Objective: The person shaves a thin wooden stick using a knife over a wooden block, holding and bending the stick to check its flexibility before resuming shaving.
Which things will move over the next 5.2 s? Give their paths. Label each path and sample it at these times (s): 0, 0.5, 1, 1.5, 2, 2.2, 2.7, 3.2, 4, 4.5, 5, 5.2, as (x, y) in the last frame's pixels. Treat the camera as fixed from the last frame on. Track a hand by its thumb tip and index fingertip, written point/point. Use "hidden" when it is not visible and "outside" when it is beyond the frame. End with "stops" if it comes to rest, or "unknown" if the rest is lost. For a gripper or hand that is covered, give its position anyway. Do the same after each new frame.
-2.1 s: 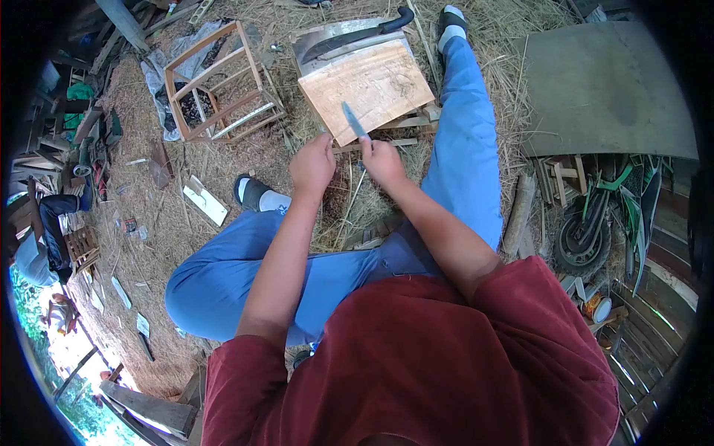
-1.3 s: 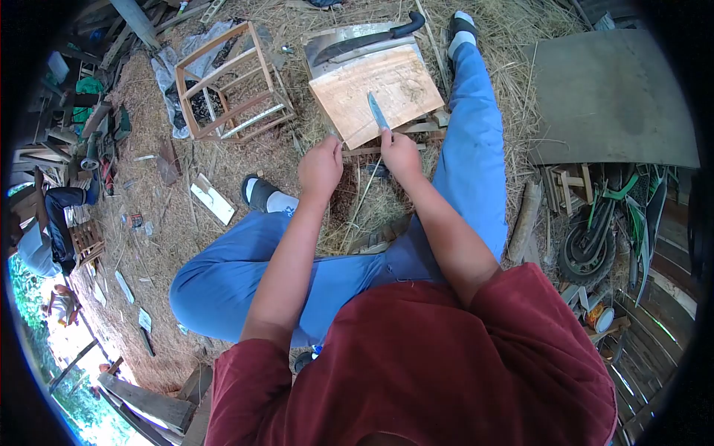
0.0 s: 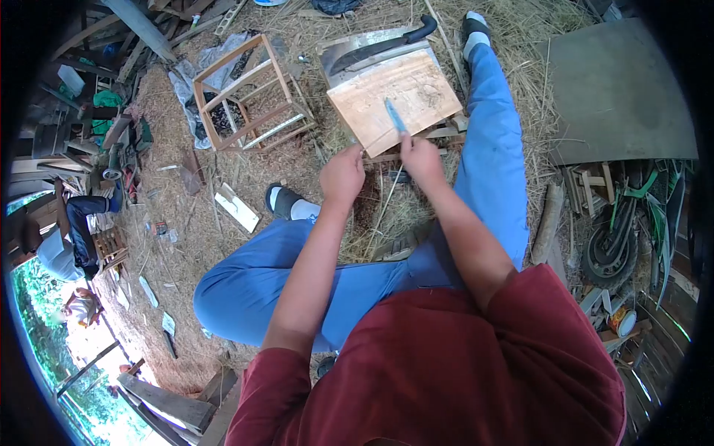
small knife with dark handle: (398, 123) (387, 131) (395, 125) (370, 141) (379, 134) (396, 125) (381, 132) (366, 145) (394, 122) (373, 141) (385, 133) (394, 125)
right hand: (402, 133)/(406, 150) (394, 144)/(399, 159) (398, 140)/(401, 154) (386, 147)/(393, 160) (386, 147)/(394, 161) (395, 139)/(399, 155) (387, 143)/(392, 159) (376, 155)/(387, 166) (399, 132)/(404, 148) (386, 150)/(396, 164) (393, 144)/(399, 160) (397, 136)/(402, 153)

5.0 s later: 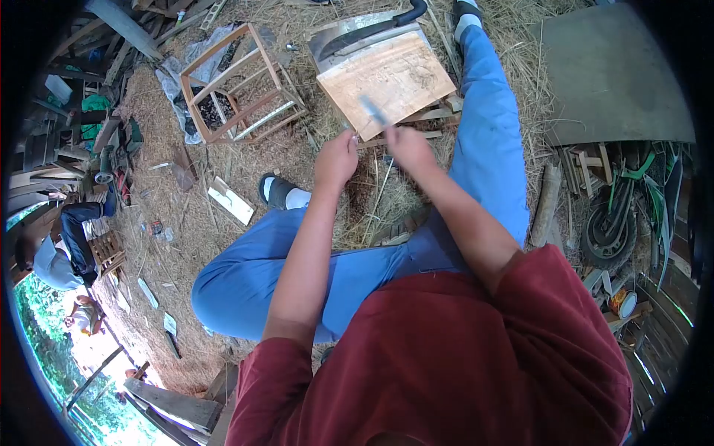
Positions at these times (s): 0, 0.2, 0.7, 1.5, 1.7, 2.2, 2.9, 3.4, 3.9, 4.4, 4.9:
small knife with dark handle: (378, 116) (387, 107) (360, 132) (388, 109) (378, 116) (361, 131) (367, 125) (377, 116) (385, 107) (358, 130) (384, 109)
right hand: (387, 126)/(393, 143) (391, 118)/(397, 135) (372, 140)/(383, 150) (391, 123)/(397, 140) (386, 124)/(394, 140) (372, 141)/(383, 152) (382, 131)/(392, 145) (386, 128)/(393, 145) (392, 119)/(399, 134) (373, 139)/(384, 153) (390, 122)/(399, 138)

